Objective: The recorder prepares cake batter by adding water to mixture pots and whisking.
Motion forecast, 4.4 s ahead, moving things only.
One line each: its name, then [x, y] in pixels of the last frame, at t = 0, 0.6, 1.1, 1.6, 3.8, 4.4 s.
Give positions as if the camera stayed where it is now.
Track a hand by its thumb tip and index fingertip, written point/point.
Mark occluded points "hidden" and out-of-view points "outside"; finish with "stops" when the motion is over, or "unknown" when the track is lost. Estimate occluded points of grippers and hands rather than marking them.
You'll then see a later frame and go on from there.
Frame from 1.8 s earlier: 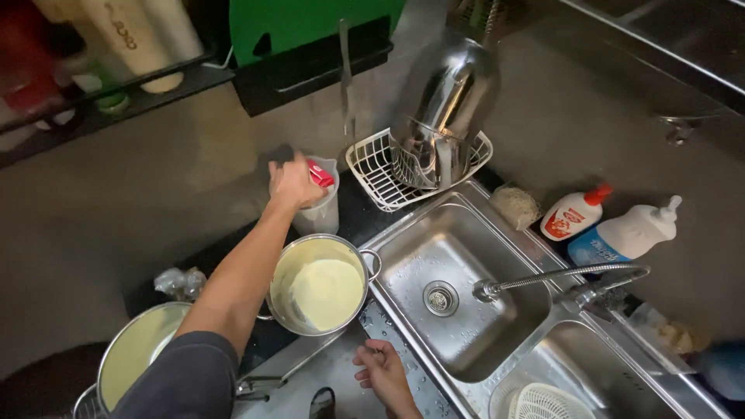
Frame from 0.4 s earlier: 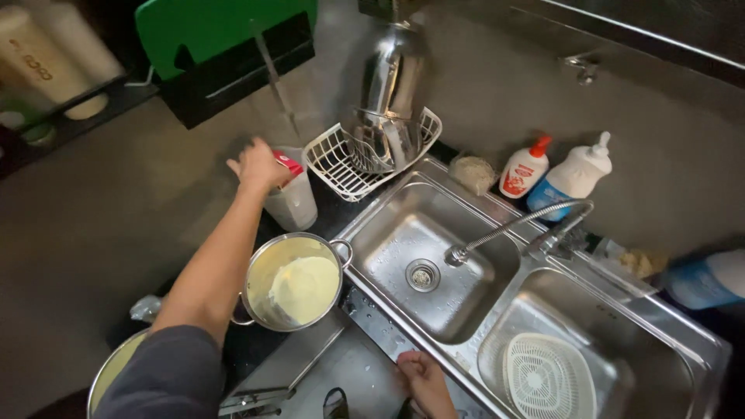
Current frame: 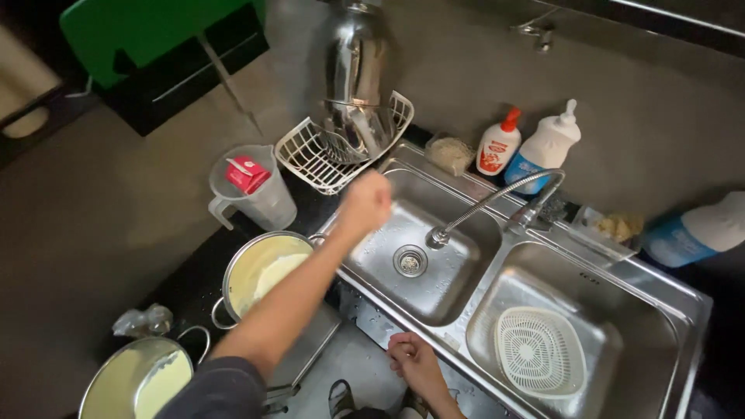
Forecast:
small clear plastic measuring jug: hidden hidden outside outside [398, 269] [404, 302]
steel whisk with red tip: hidden hidden outside outside [319, 135] [285, 271]
left hand: [385, 196]/[385, 197] [427, 253]/[420, 235] [417, 218]/[418, 209] outside [364, 285]/[372, 291] [381, 305]/[385, 316]
right hand: [394, 347]/[392, 343] [316, 292]/[331, 274] [422, 289]/[428, 288] [604, 246]/[607, 237] [337, 186]/[355, 161] [304, 257]/[298, 236]

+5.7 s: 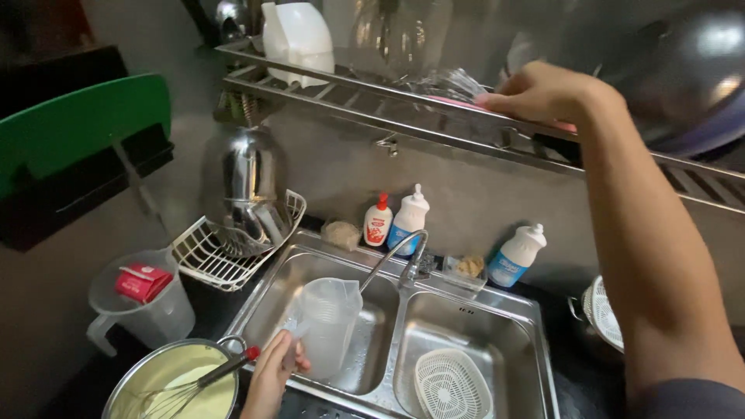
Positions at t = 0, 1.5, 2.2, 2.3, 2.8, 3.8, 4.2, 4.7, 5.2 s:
small clear plastic measuring jug: [325, 326] [333, 344] [320, 317] [312, 313] [373, 316] [401, 336] [402, 335] [401, 334] [403, 340]
black-handled whisk: [468, 87] outside outside outside outside stops
chrome faucet with flexible spout: [391, 253] [391, 253] [391, 253] [391, 253] [391, 253] [421, 267] stops
left hand: [283, 338]/[295, 348] [307, 334]/[314, 346] [331, 323]/[322, 327] [330, 317]/[322, 322] [353, 321]/[356, 331] [385, 350]/[387, 363] [384, 349]/[385, 365] [383, 348]/[383, 363] [389, 358]/[390, 375]
right hand: [482, 104]/[497, 103] outside [421, 285]/[426, 281] [425, 290]/[432, 287] [407, 274]/[406, 271] [405, 299]/[410, 288] [417, 284]/[411, 274] [402, 278]/[404, 276] [401, 276]/[406, 273]

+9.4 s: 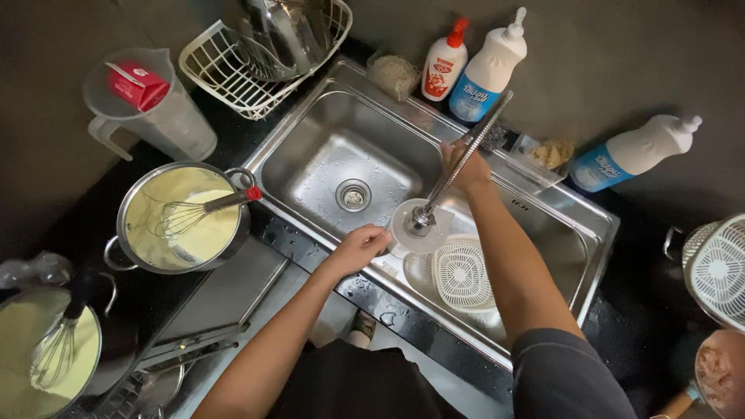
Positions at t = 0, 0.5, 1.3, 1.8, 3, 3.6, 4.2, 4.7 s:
small clear plastic measuring jug: [418, 230] [418, 230] [416, 230] [418, 228] [228, 275] [137, 306] [125, 297] [110, 295]
chrome faucet with flexible spout: [468, 152] [468, 152] [468, 152] [447, 127] [410, 109] stops
left hand: [388, 237]/[385, 248] [388, 236]/[387, 246] [388, 238]/[386, 248] [387, 234]/[388, 242] [188, 310]/[208, 320] [101, 342]/[130, 339] [80, 317]/[107, 320] [70, 305]/[91, 309]
right hand: [442, 144]/[452, 151] [443, 149]/[453, 149] [467, 158]/[455, 154] [420, 152]/[425, 141] [263, 201]/[272, 180] [197, 187]/[206, 192] [190, 177]/[202, 187] [190, 177]/[201, 185]

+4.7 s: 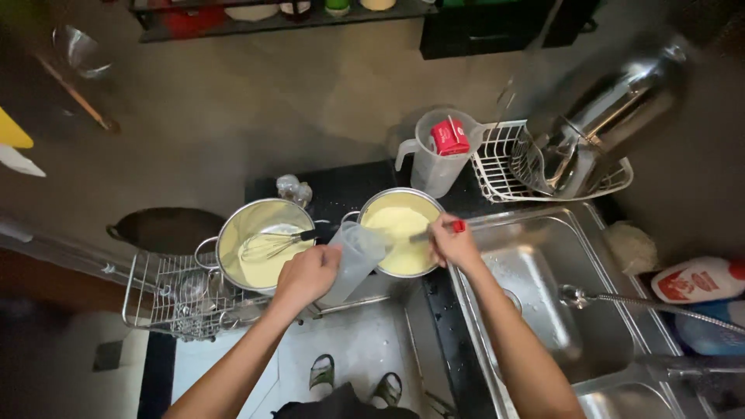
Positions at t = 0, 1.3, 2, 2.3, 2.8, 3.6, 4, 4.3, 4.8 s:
small clear plastic measuring jug: [353, 261] [364, 250] [337, 234] [341, 233] [347, 239] [346, 258] [353, 278] stops
steel whisk with red tip: [413, 239] [426, 224] [431, 240] [441, 236] [439, 238] [427, 229] [435, 232] stops
left hand: [337, 251]/[334, 258] [369, 235]/[345, 239] [379, 232]/[374, 233] [376, 243]/[374, 247] [377, 241]/[358, 246] [326, 261]/[325, 281] [325, 280]/[324, 298] stops
right hand: [440, 220]/[441, 230] [440, 209]/[443, 217] [445, 215]/[451, 227] [446, 215]/[452, 225] [445, 211]/[451, 219] [432, 209]/[439, 215] [442, 210]/[451, 219] [437, 208]/[446, 215] [436, 207]/[444, 214]

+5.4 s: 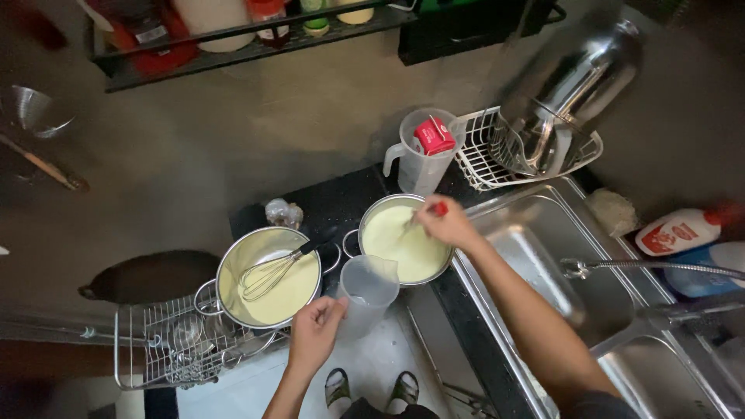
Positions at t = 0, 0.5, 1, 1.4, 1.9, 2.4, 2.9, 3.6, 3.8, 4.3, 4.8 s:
small clear plastic measuring jug: [367, 293] [364, 292] [368, 294] [362, 294] [356, 291] [358, 295] [364, 302] [374, 302] [375, 304] [384, 309] [379, 305]
steel whisk with red tip: [410, 225] [409, 222] [411, 221] [431, 232] [426, 240] [423, 240] [420, 240] [410, 232] [422, 221] [433, 220] [439, 221]
left hand: [343, 303]/[341, 322] [341, 302]/[340, 322] [344, 303]/[342, 322] [339, 302]/[337, 322] [331, 299]/[331, 318] [334, 302]/[332, 321] [340, 308]/[337, 328] [350, 312]/[348, 331] [352, 312]/[350, 331] [362, 317]/[358, 332] [354, 314]/[353, 332]
right hand: [421, 214]/[430, 220] [419, 213]/[429, 219] [420, 212]/[430, 218] [428, 207]/[437, 210] [427, 212]/[435, 213] [426, 213]/[433, 214] [423, 218]/[433, 219] [420, 219]/[433, 222] [430, 213]/[439, 215] [433, 210]/[443, 214] [437, 207]/[444, 210]

